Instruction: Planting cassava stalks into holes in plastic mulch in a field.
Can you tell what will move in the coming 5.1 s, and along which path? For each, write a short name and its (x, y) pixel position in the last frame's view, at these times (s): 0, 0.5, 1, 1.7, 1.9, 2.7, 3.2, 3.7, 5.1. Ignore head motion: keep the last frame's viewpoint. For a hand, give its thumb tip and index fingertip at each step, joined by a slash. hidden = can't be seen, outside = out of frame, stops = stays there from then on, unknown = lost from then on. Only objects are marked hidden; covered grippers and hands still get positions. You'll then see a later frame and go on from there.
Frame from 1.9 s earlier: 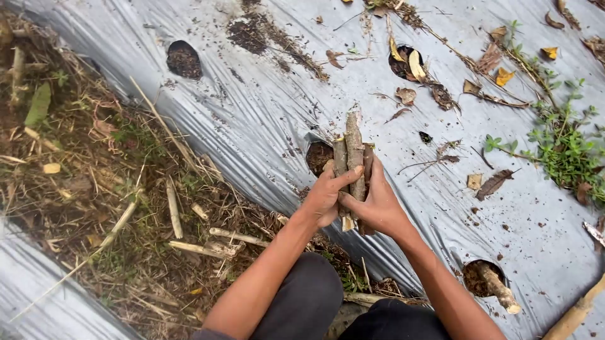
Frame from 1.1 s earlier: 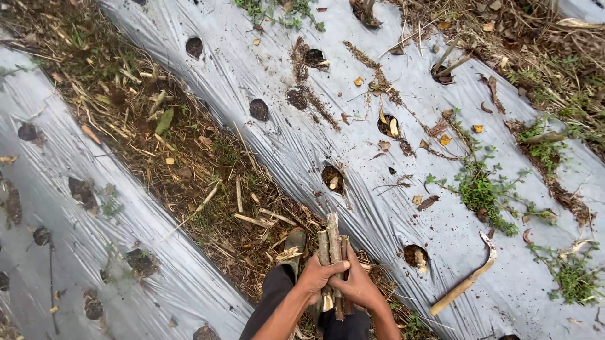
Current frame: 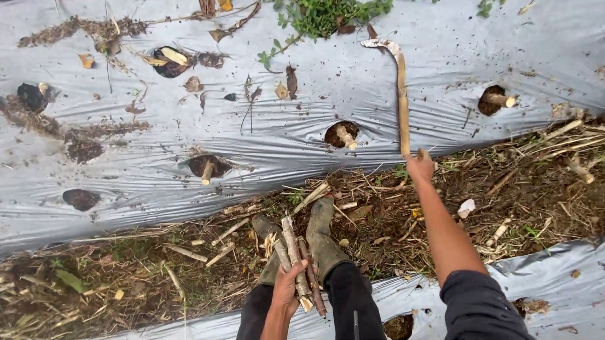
sickle with wooden handle: (403, 93) (407, 97) (333, 127) (145, 173) (136, 184) (145, 133) (131, 144) stops
bundle of cassava stalks: (298, 263) (264, 277) (218, 320) (22, 327) outside (62, 195) (76, 205) (106, 180) (116, 179)
gray-green cassava stalk: (287, 265) (253, 282) (207, 327) (16, 332) outside (54, 195) (74, 206) (91, 183) (59, 202)
left hand: (308, 262)/(297, 254) (266, 276)/(262, 268) (214, 321)/(217, 297) (11, 329)/(34, 306) outside (65, 194)/(70, 186) (61, 195)/(86, 188) (97, 184)/(101, 173) (54, 203)/(60, 196)
right hand: (405, 155)/(419, 149) (389, 153)/(388, 158) (325, 188)/(325, 196) (153, 243)/(158, 247) (132, 251)/(141, 249) (151, 195)/(169, 187) (42, 216)/(83, 191) (95, 186)/(114, 167) (70, 224)/(61, 213)

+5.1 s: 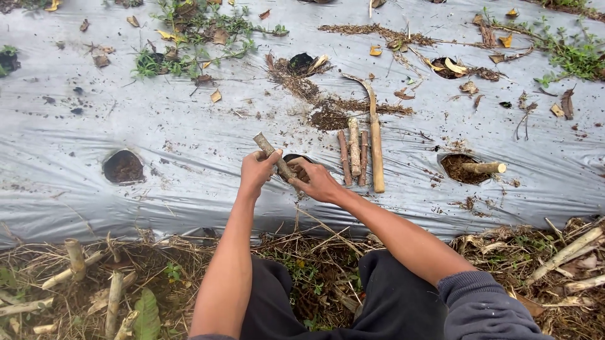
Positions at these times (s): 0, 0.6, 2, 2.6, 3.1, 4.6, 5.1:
gray-green cassava stalk: (276, 159) (249, 153) (280, 179) (282, 171) (285, 166) (291, 168) (289, 168)
left hand: (281, 153)/(273, 157) (242, 146)/(237, 151) (280, 185)/(275, 185) (285, 175)/(275, 176) (284, 169)/(282, 174) (292, 169)/(284, 172) (290, 169)/(287, 173)
right hand: (291, 182)/(288, 165) (298, 186)/(300, 180) (305, 184)/(301, 180) (305, 183)/(300, 178) (306, 184)/(302, 175) stops

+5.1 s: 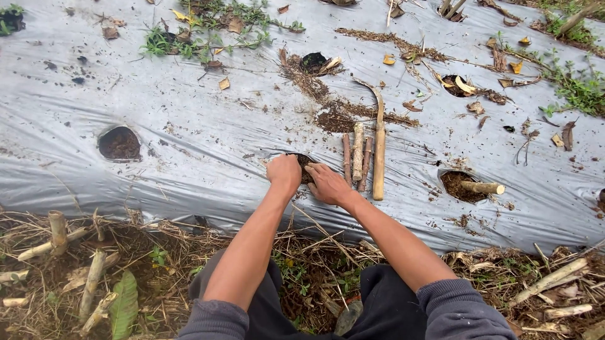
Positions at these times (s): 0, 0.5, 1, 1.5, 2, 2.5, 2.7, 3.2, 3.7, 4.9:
left hand: (292, 167)/(289, 171) (288, 171)/(280, 170) (290, 169)/(285, 169) (291, 183)/(286, 179) (286, 177)/(276, 174) (295, 175)/(287, 181) (297, 166)/(295, 171) (307, 165)/(296, 162) (274, 170)/(280, 171) (289, 172)/(289, 170)
right hand: (310, 187)/(306, 171) (311, 188)/(306, 171) (312, 188)/(306, 171) (312, 189)/(306, 171) (312, 189)/(303, 175) (313, 188)/(306, 174) (311, 188)/(307, 173) (316, 192)/(320, 170) (309, 178)/(306, 162) (304, 173)/(308, 166)

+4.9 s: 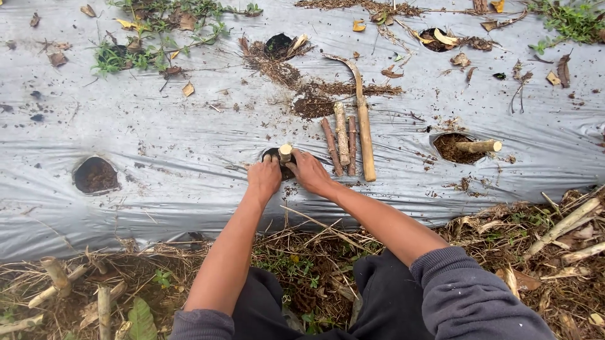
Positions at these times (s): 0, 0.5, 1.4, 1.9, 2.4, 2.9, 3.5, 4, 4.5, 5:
left hand: (274, 169)/(275, 166) (271, 180)/(271, 165) (273, 182)/(269, 157) (279, 167)/(276, 163) (269, 169)/(270, 167) (271, 160)/(273, 156) (270, 151)/(268, 155) (266, 154)/(270, 156) (271, 159)/(273, 150) (263, 160)/(268, 153)
right hand: (288, 167)/(291, 159) (299, 177)/(292, 160) (296, 180)/(294, 160) (297, 182)/(295, 166) (298, 181)/(297, 164) (300, 180)/(298, 163) (301, 180)/(298, 164) (301, 180)/(297, 163) (299, 175)/(297, 163) (313, 175)/(304, 157)

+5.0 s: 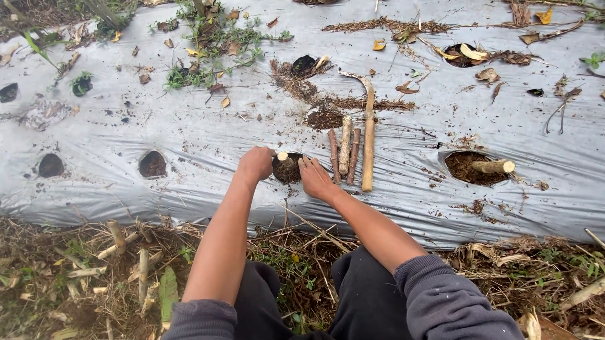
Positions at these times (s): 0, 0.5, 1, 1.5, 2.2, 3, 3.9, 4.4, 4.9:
left hand: (268, 165)/(274, 159) (272, 165)/(278, 157) (274, 159)/(283, 157) (275, 161)/(281, 156) (278, 170)/(270, 159) (276, 169)/(279, 172) (277, 169)/(279, 167) (284, 193)/(282, 170) (289, 187)/(291, 171)
right hand: (307, 180)/(301, 163) (304, 174)/(297, 160) (303, 180)/(298, 163) (300, 185)/(296, 165) (304, 180)/(307, 170) (309, 179)/(308, 174) (309, 170)/(311, 173) (308, 173)/(310, 174) (302, 182)/(305, 176)

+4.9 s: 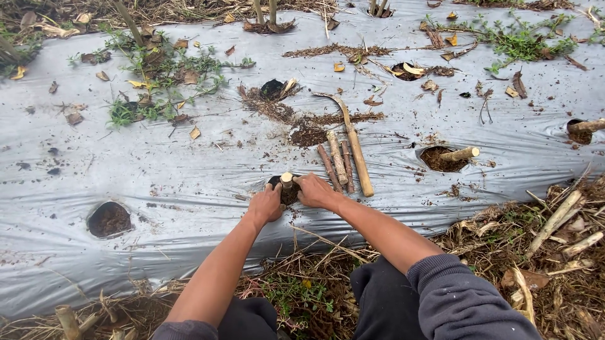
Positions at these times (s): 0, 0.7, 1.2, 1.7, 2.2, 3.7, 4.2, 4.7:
left hand: (283, 205)/(280, 189) (276, 199)/(277, 192) (279, 199)/(280, 200) (274, 189)/(280, 188) (276, 194)/(278, 185) (268, 192)/(276, 189) (274, 185)/(276, 189) (277, 199)/(277, 200)
right hand: (301, 196)/(300, 190) (297, 200)/(296, 190) (300, 197)/(301, 191) (294, 183)/(293, 183) (291, 175)/(292, 179) (295, 183)/(291, 181) (291, 177)/(288, 176) (296, 201)/(296, 190)

